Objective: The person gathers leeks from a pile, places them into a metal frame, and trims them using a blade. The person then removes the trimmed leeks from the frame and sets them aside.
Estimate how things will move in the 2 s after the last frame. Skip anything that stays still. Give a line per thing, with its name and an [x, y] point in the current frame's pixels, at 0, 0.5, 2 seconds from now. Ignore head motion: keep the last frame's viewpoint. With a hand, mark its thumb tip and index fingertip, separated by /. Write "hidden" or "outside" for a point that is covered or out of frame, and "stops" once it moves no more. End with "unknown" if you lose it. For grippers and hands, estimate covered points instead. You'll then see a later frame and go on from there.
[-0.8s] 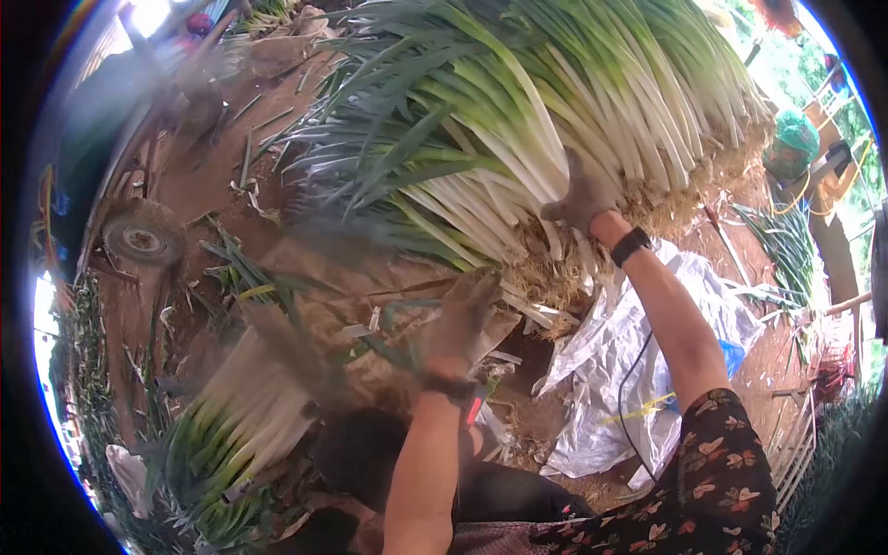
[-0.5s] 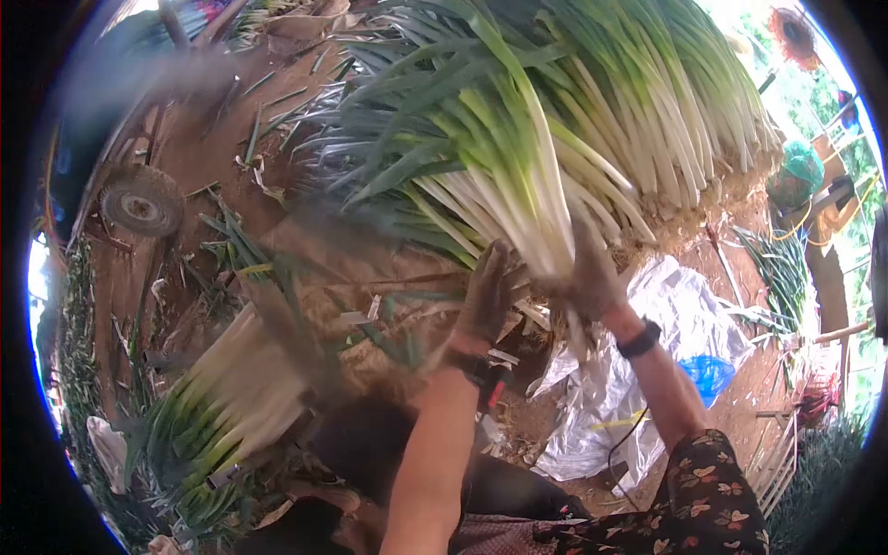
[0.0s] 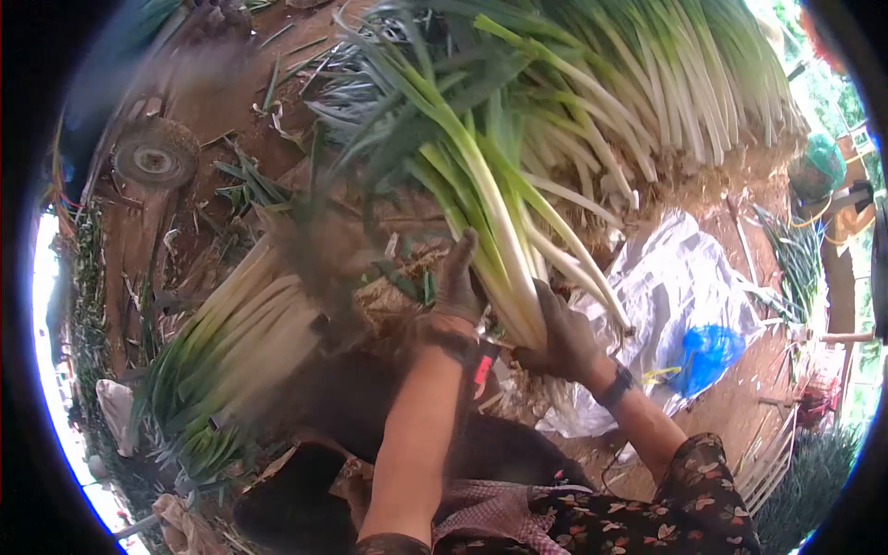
bunch of green and white leeks: [469, 183] [432, 222] [421, 241]
left hand: [467, 229]/[486, 222] [465, 244]/[462, 251] [371, 222]/[374, 221]
right hand: [521, 352]/[539, 279] [502, 328]/[497, 295] [488, 298]/[510, 250]

